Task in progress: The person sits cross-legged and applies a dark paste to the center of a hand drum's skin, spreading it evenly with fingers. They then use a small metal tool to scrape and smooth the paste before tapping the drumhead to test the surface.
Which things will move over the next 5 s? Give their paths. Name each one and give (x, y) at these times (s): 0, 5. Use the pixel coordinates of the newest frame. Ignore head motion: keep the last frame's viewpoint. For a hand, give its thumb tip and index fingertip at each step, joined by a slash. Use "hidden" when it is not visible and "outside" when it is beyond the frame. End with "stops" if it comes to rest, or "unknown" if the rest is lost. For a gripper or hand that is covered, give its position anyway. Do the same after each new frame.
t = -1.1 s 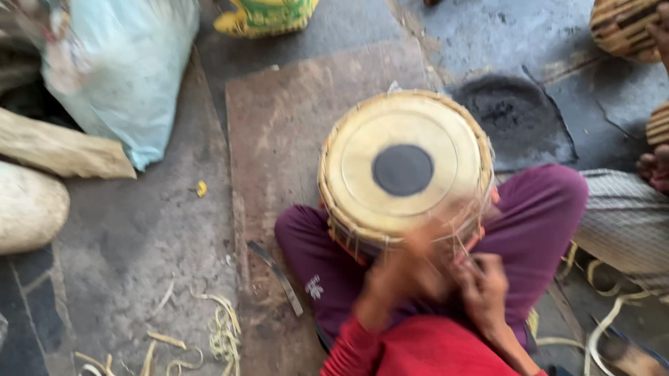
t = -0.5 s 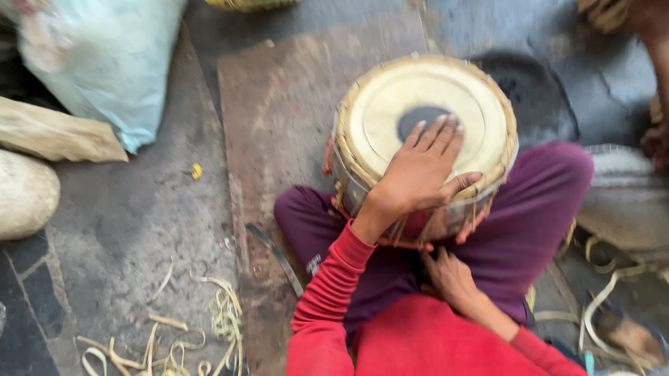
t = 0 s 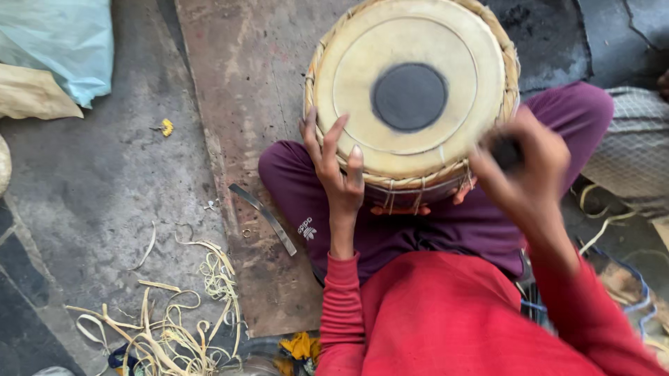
hand drum with black center patch: (412, 96) (425, 69)
left hand: (352, 148)/(340, 114) (396, 106)/(355, 49)
right hand: (473, 152)/(488, 147) (418, 23)/outside

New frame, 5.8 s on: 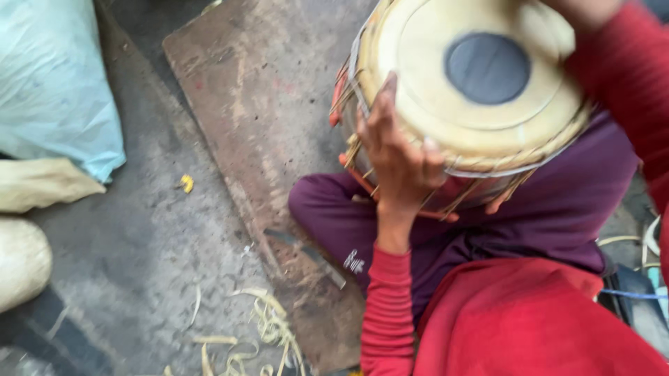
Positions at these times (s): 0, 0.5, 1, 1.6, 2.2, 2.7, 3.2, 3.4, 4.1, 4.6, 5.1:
hand drum with black center patch: (473, 86) (474, 72) (475, 89) (436, 109) (412, 105) (395, 100) (398, 93) (412, 90) (415, 89) (409, 89) (415, 99)
smooth black polishing stone: hidden (444, 88) (445, 94) (446, 103) hidden hidden hidden hidden hidden hidden hidden
left hand: (431, 129)/(385, 79) (421, 136)/(390, 88) (478, 152)/(414, 119) (446, 90)/(426, 87) unknown

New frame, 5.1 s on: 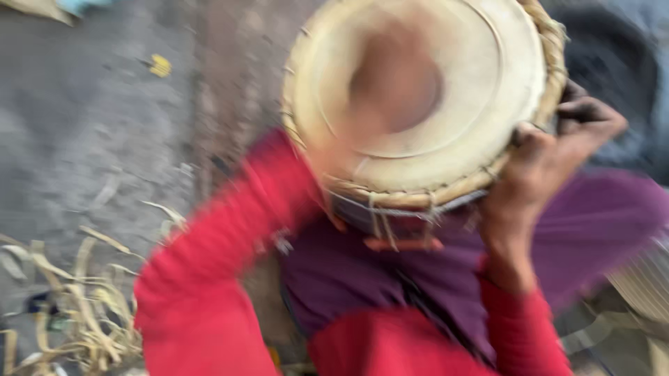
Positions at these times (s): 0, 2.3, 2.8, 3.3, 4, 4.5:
hand drum with black center patch: (420, 100) (430, 102) (437, 90) (441, 109) (480, 135) (477, 132)
smooth black polishing stone: hidden hidden hidden hidden (458, 131) (535, 210)
left hand: (386, 36)/(385, 38) (442, 56)/(445, 59) unknown
right hand: (528, 131)/(565, 120) (566, 109)/(588, 88) (591, 93)/(586, 84) (583, 143)/(602, 134) (577, 203)/(612, 197) (581, 178)/(563, 158)

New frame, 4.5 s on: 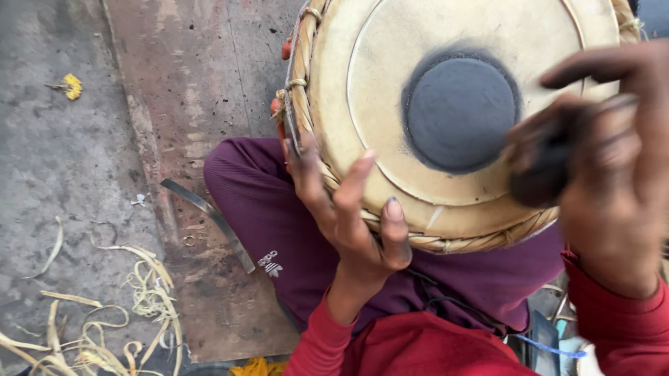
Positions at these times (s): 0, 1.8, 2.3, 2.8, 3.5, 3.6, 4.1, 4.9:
hand drum with black center patch: (460, 89) (470, 59) (483, 65) (490, 61) (494, 66) (498, 64) (492, 69) (491, 62)
smooth black polishing stone: (544, 167) (490, 55) (482, 36) hidden hidden hidden hidden (481, 17)
left hand: (397, 198)/(361, 149) (477, 153)/(454, 119) (480, 168)/(453, 144) (485, 160)/(455, 143) (460, 155)/(422, 137) (457, 154)/(420, 137) (486, 147)/(443, 128) (452, 140)/(402, 125)
right hand: (599, 120)/(563, 98) (517, 11)/outside (478, 80)/(504, 35) (496, 27)/outside (430, 167)/(405, 154) (452, 162)/(415, 144) outside (482, 26)/outside

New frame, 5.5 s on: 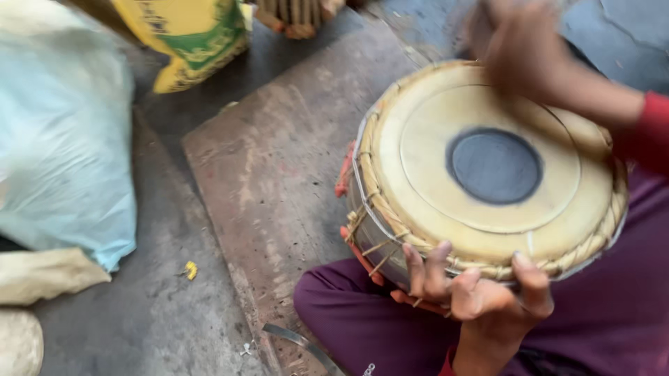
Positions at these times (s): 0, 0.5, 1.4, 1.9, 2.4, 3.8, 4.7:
hand drum with black center patch: (487, 183) (473, 180) (459, 189) (425, 183) (419, 185) (418, 181) (423, 181)
left hand: (486, 229)/(436, 237) (482, 239)/(424, 248) (399, 182)/(390, 171) (459, 162)/(466, 143) (358, 135)/(354, 118) unknown
right hand: (450, 92)/(450, 55) (409, 135)/(414, 112) (594, 193)/(584, 128) (542, 180)/(541, 133) (517, 172)/(533, 141) (518, 181)/(542, 150) (531, 177)/(544, 159)

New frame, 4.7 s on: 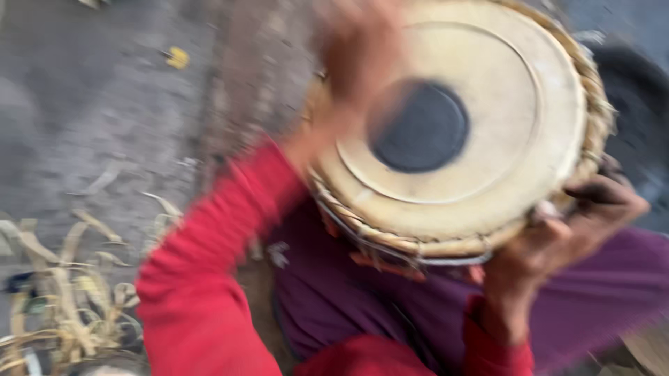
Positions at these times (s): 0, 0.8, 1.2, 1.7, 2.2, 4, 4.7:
hand drum with black center patch: (456, 127) (461, 120) (463, 125) (457, 130) (478, 133) (472, 144) (491, 163)
right hand: (556, 194)/(578, 190) (575, 208)/(579, 184) (568, 197)/(591, 181) (545, 207)/(589, 194) (569, 211)/(570, 215) (592, 207)/(657, 178) outside/(637, 177)

